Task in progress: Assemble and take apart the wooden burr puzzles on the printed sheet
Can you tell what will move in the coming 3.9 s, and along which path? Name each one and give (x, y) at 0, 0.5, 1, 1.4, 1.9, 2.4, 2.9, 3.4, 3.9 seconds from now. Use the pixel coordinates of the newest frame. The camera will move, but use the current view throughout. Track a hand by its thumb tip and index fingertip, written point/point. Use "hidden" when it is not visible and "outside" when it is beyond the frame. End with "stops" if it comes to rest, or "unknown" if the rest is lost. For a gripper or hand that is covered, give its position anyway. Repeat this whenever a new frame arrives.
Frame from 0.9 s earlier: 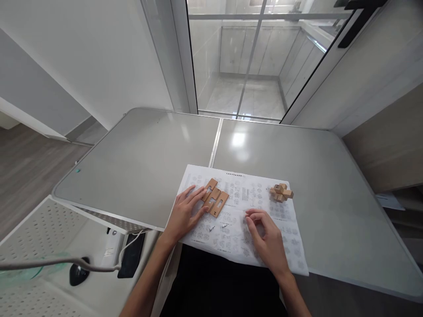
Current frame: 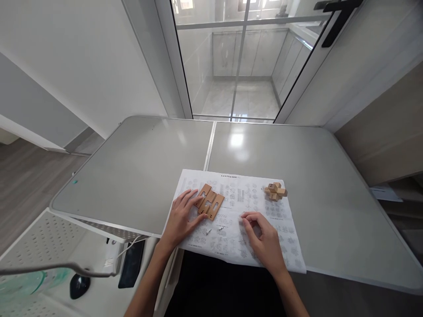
flat wooden piece with notched slot: (208, 203) (208, 203) (208, 203) (205, 202) (208, 204) (212, 214) (217, 220) (217, 225) (217, 227)
flat wooden piece with closed slot: (215, 207) (215, 207) (215, 207) (215, 207) (219, 211) (228, 217) (233, 222) (231, 227) (229, 231)
left hand: (205, 214)/(204, 197) (200, 208)/(200, 199) (196, 205)/(197, 197) (202, 210)/(201, 205) (205, 210)/(203, 209) (202, 210)/(201, 224) (209, 213)/(203, 233) (209, 216)/(203, 233) (208, 218)/(203, 234)
right hand: (245, 220)/(245, 224) (245, 220)/(244, 223) (244, 220)/(243, 224) (223, 221)/(227, 203) (217, 220)/(223, 199) (226, 233)/(235, 205) (231, 242)/(237, 209) (235, 246)/(232, 214) (233, 250)/(231, 218)

